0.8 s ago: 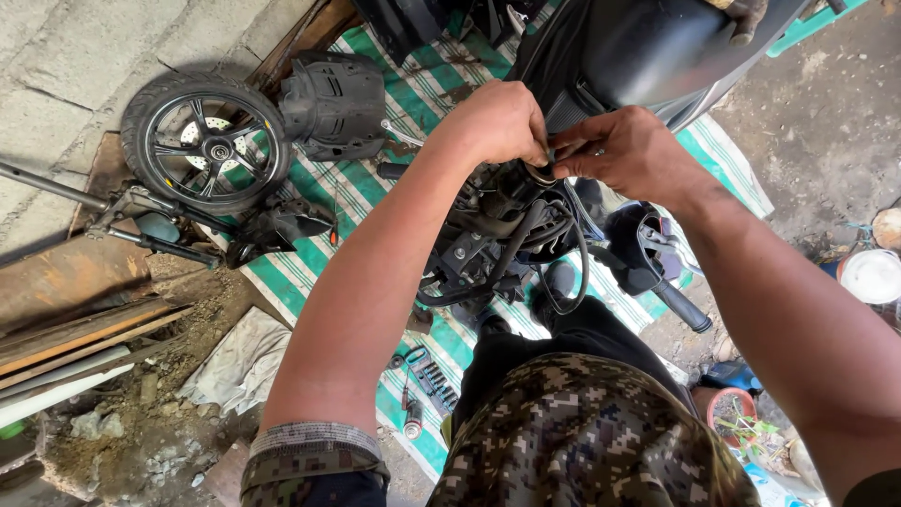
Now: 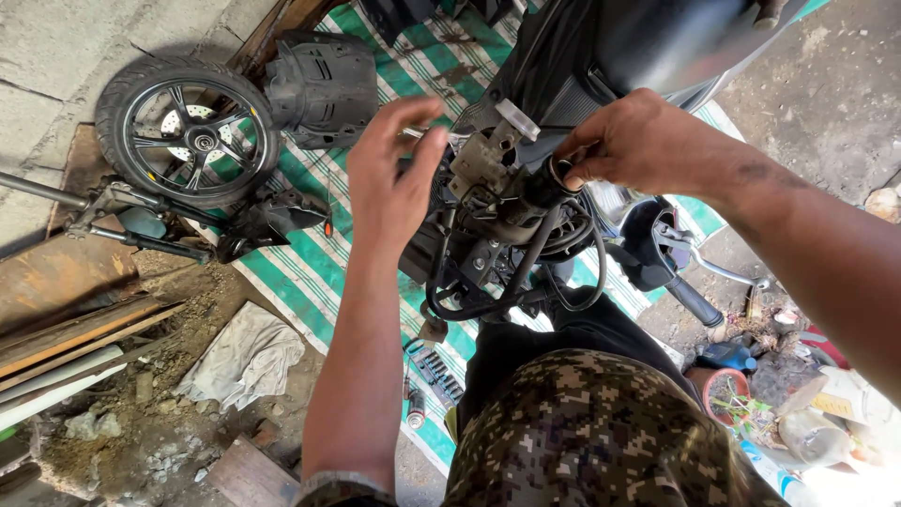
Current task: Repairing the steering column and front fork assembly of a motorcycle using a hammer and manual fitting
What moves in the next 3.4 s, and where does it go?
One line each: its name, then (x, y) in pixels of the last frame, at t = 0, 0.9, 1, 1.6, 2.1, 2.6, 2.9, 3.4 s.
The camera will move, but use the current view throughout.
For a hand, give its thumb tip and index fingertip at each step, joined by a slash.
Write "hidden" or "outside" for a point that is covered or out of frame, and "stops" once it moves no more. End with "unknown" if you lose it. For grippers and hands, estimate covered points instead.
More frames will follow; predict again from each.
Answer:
left hand: (444, 131)/(441, 105) (415, 174)/(413, 168) stops

